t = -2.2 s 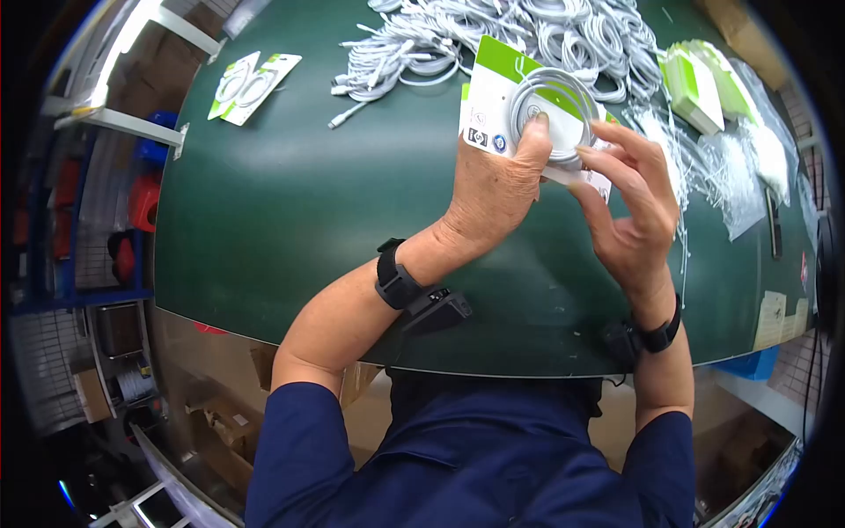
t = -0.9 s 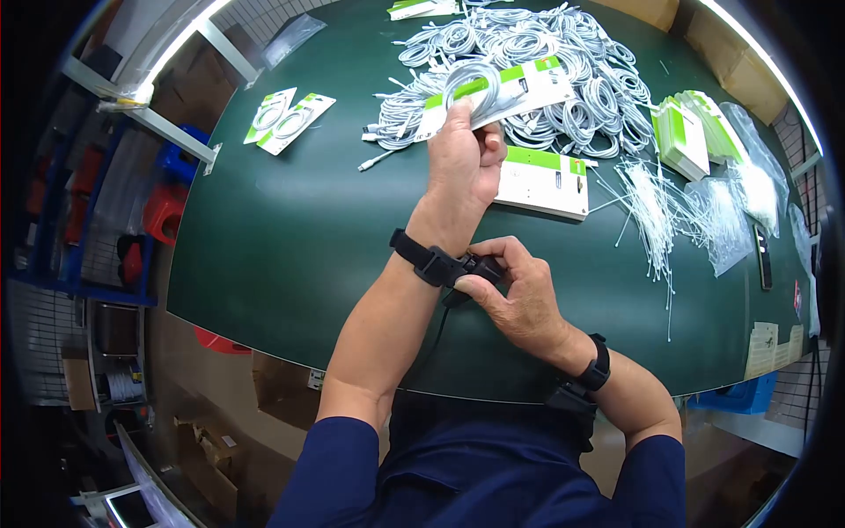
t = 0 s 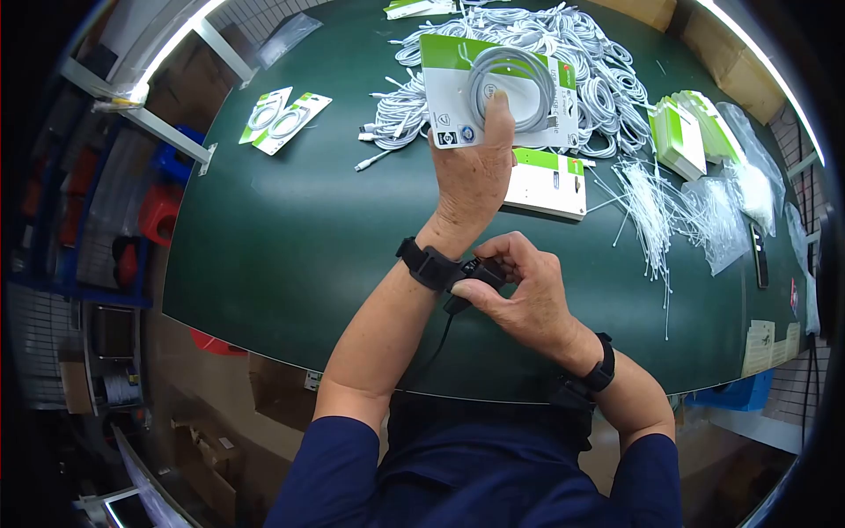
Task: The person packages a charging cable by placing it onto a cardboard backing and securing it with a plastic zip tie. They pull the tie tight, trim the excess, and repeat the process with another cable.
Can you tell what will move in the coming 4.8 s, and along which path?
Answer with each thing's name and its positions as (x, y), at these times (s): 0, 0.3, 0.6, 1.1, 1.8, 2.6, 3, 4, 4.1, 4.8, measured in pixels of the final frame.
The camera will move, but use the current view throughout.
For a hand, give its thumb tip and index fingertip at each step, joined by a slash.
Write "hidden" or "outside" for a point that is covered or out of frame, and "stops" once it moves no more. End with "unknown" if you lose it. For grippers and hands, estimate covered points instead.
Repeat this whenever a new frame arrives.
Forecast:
green and white backing card: (500, 92) (504, 93) (517, 95) (534, 138) (545, 164) (543, 167) (545, 176) (546, 170) (547, 174) (543, 179)
coiled white charging cable: (510, 90) (510, 87) (525, 91) (552, 149) (544, 158) (545, 168) (546, 168) (551, 172) (553, 176) (549, 179)
left hand: (509, 114)/(497, 99) (509, 103)/(499, 96) (521, 109)/(509, 103) (514, 170)/(542, 147) (533, 158)/(535, 163) (537, 172)/(533, 165) (543, 171)/(538, 164) (546, 178)/(540, 169) stops
right hand: (456, 286)/(484, 257) (454, 286)/(484, 259) (475, 281)/(489, 239) (635, 190)/(640, 182) (584, 204)/(595, 191) (554, 218)/(565, 207) (560, 222)/(572, 211) (560, 222)/(566, 193) (558, 224)/(563, 196) (551, 226)/(560, 205)

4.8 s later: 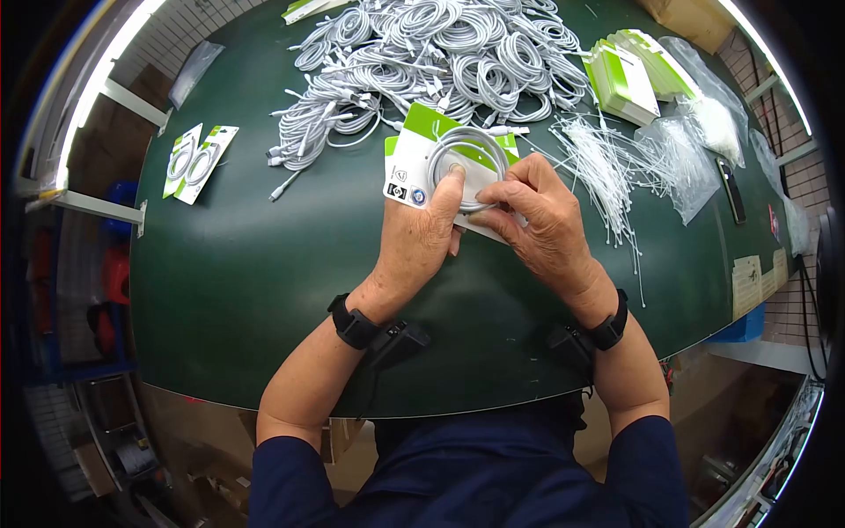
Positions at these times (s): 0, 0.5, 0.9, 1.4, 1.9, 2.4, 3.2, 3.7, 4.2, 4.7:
green and white backing card: (459, 169) (457, 164) (440, 142) (440, 143) (437, 143) (439, 143) (477, 187) (487, 250) (513, 298) (508, 313)
coiled white charging cable: (466, 168) (457, 160) (426, 136) (423, 136) (419, 133) (419, 135) (474, 193) (500, 267) (545, 316) hidden
white plastic zip tie: hidden hidden hidden hidden (547, 183) (561, 184) (570, 168) (566, 151) (575, 172) (552, 180)
left hand: (461, 173)/(459, 163) (453, 166)/(447, 154) (421, 141)/(412, 122) (419, 141)/(412, 125) (415, 139)/(406, 121) (414, 138)/(406, 128) (466, 198)/(461, 187) (478, 284)/(487, 246) (500, 307)/(515, 278) (481, 313)/(502, 294)
right hand: (480, 221)/(485, 196) (499, 202)/(502, 173) (580, 167)/(580, 161) (548, 171)/(554, 167) (549, 184)/(556, 176) (568, 193)/(575, 187) (572, 159)/(571, 154) (573, 139)/(568, 136) (578, 134)/(574, 132) (543, 173)/(532, 143)

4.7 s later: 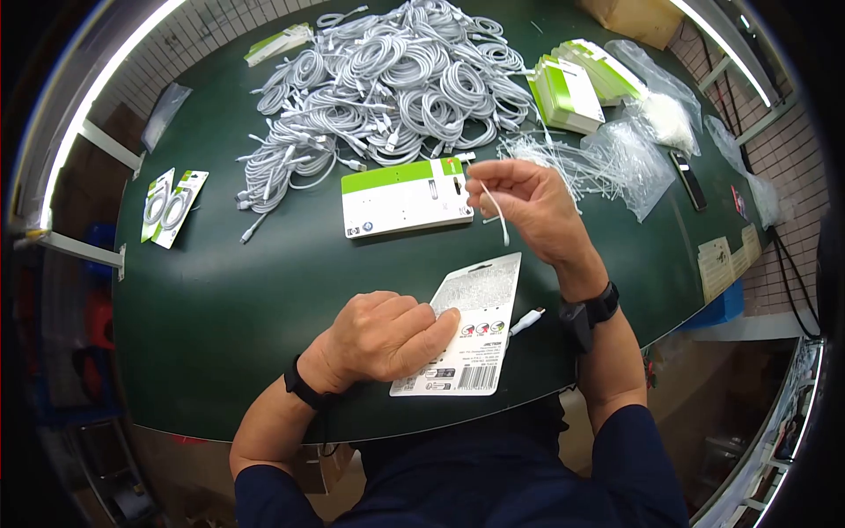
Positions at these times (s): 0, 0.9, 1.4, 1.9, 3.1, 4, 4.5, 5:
green and white backing card: (459, 327) (453, 316) (465, 353) (466, 362) (466, 344) (414, 177) (404, 171) (406, 175)
white plastic zip tie: (491, 201) (475, 195) (496, 266) (491, 301) (461, 280) (425, 249) (420, 252) (422, 267)
left hand: (436, 331)/(450, 311) (434, 320)/(448, 304) (441, 350)/(459, 331) (443, 357)/(463, 338) (448, 335)/(464, 315) (401, 189)/(399, 181) (397, 183)/(398, 185) (401, 191)/(395, 182)
right hand: (481, 196)/(471, 169) (475, 200)/(478, 206) (462, 288)/(466, 279) (459, 318)/(459, 307) (458, 288)/(440, 254) (437, 243)/(426, 235) (434, 264)/(422, 261) (430, 250)/(425, 247)

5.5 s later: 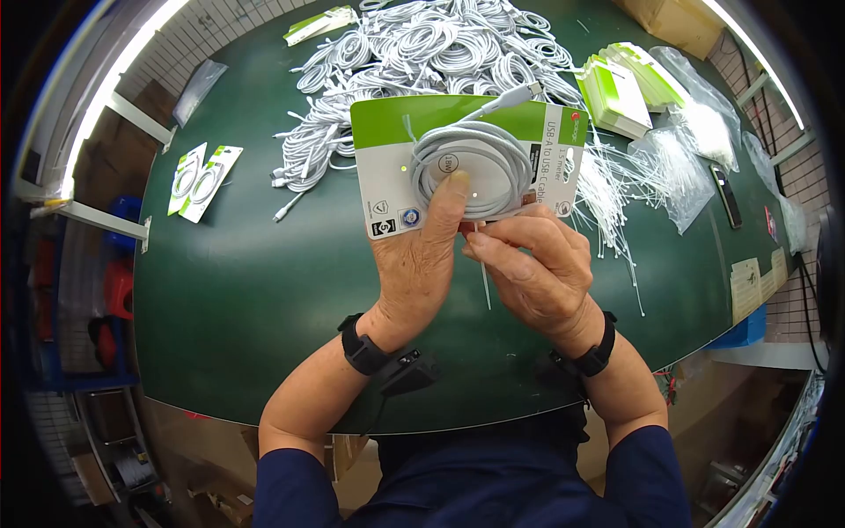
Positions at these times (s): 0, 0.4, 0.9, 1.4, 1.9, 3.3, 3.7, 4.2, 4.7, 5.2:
green and white backing card: (469, 164) (466, 162) (464, 160) (470, 163) (482, 172) (490, 178) (486, 171) (486, 170) (488, 175) (490, 178)
coiled white charging cable: (470, 170) (467, 167) (466, 167) (472, 171) (484, 181) (492, 184) stops
white plastic zip tie: (483, 268) (499, 264) (495, 261) (512, 259) (508, 263) (495, 228) (507, 250) (506, 256) (502, 254) (489, 231)
left hand: (459, 178)/(442, 154) (458, 174)/(439, 152) (458, 174)/(441, 158) (462, 177)/(450, 166) (473, 185)/(468, 177) (483, 195)/(479, 189) (484, 189)/(474, 181) (485, 191)/(476, 183) (488, 194)/(483, 190) (485, 194)/(485, 196)
right hand: (483, 250)/(476, 240) (481, 246)/(487, 241) (473, 250)/(489, 249) (481, 255)/(504, 247) (482, 248)/(498, 242) (510, 227)/(497, 211) (505, 255)/(501, 245) (508, 247)/(503, 240) (513, 234)/(504, 228) (507, 236)/(498, 225)

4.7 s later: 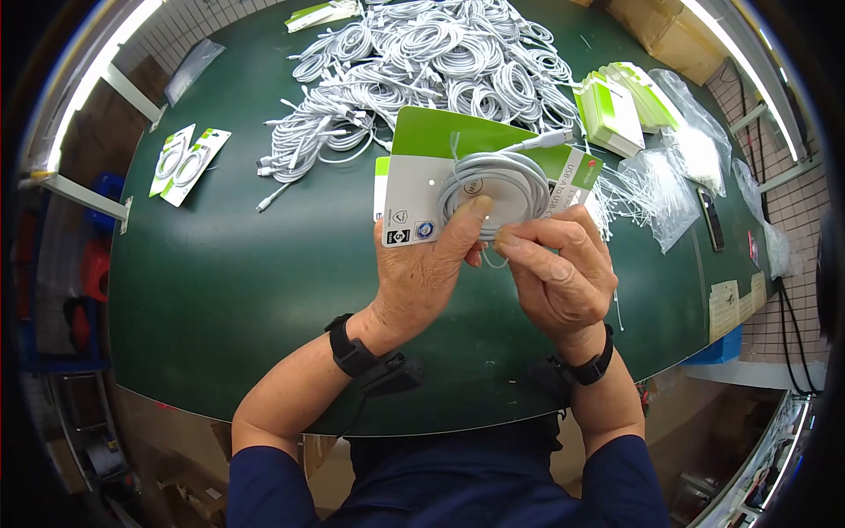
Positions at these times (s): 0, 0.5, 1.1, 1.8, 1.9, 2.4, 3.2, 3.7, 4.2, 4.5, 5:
green and white backing card: (487, 182) (488, 185) (495, 182) (536, 242) (535, 241) (533, 240) (523, 254) (506, 228) (511, 205) (503, 198) (484, 195)
coiled white charging cable: (494, 194) (492, 191) (495, 195) (532, 253) (531, 252) (528, 251) (519, 270) (509, 260) (499, 214) (490, 202) (469, 195)
white plastic zip tie: (495, 263) (483, 239) (483, 243) (499, 289) (498, 286) (497, 284) (512, 196) hidden hidden hidden hidden
left hand: (486, 201)/(480, 196) (482, 201)/(481, 203) (482, 195)/(480, 194) (519, 250)/(518, 228) (517, 250)/(516, 229) (519, 251)/(516, 228) (513, 273)/(510, 238) (501, 245)/(499, 209) (493, 221)/(496, 203) (486, 213)/(487, 194) (428, 203)/(398, 159)
right hand: (506, 243)/(501, 237) (500, 245)/(495, 234) (539, 225)/(549, 229) (538, 262)/(524, 240) (543, 270)/(530, 246) (542, 245)/(518, 230) (507, 208)/(510, 218) (532, 203)/(532, 211) (550, 189)/(526, 187) (567, 168)/(544, 171) (520, 207)/(517, 186)

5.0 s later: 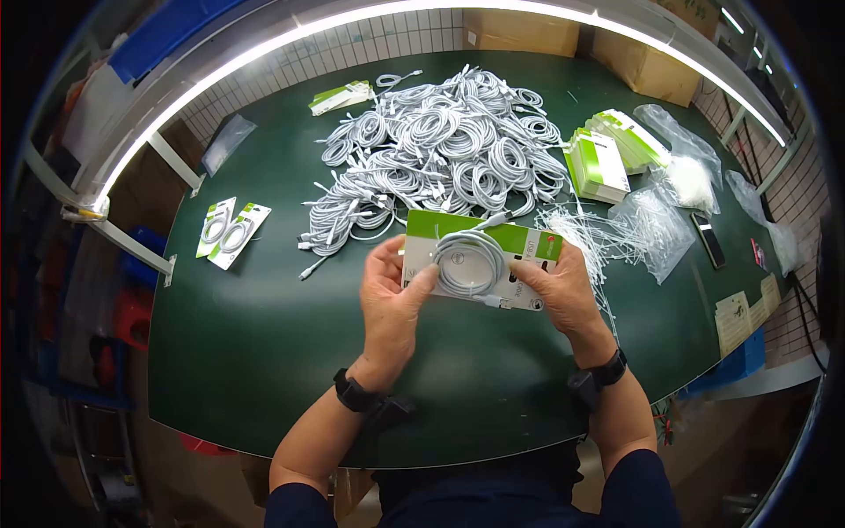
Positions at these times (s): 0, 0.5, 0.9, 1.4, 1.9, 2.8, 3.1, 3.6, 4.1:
green and white backing card: (481, 260) (465, 296) (463, 310) (474, 300) (475, 299) (488, 299) (492, 302) (496, 305) (502, 312)
coiled white charging cable: (469, 261) (456, 309) (466, 316) (478, 303) (478, 302) (483, 306) (487, 310) (491, 313) (493, 320)
white plastic zip tie: hidden hidden hidden hidden hidden (482, 283) (486, 285) (491, 287) (497, 293)
left hand: (437, 270)/(414, 237) (444, 311)/(450, 269) (451, 316)/(457, 293) (460, 303)/(465, 292) (455, 299)/(462, 290) (461, 302)/(470, 294) (465, 310)/(474, 299) (468, 313)/(479, 302) (473, 317)/(486, 310)
right hand: (509, 266)/(508, 249) (493, 294)/(493, 261) (483, 303)/(482, 287) (494, 293)/(499, 281) (495, 293)/(505, 286) (539, 266)/(556, 256) (540, 259)/(549, 256) (552, 244)/(553, 244) (537, 247)/(530, 245)

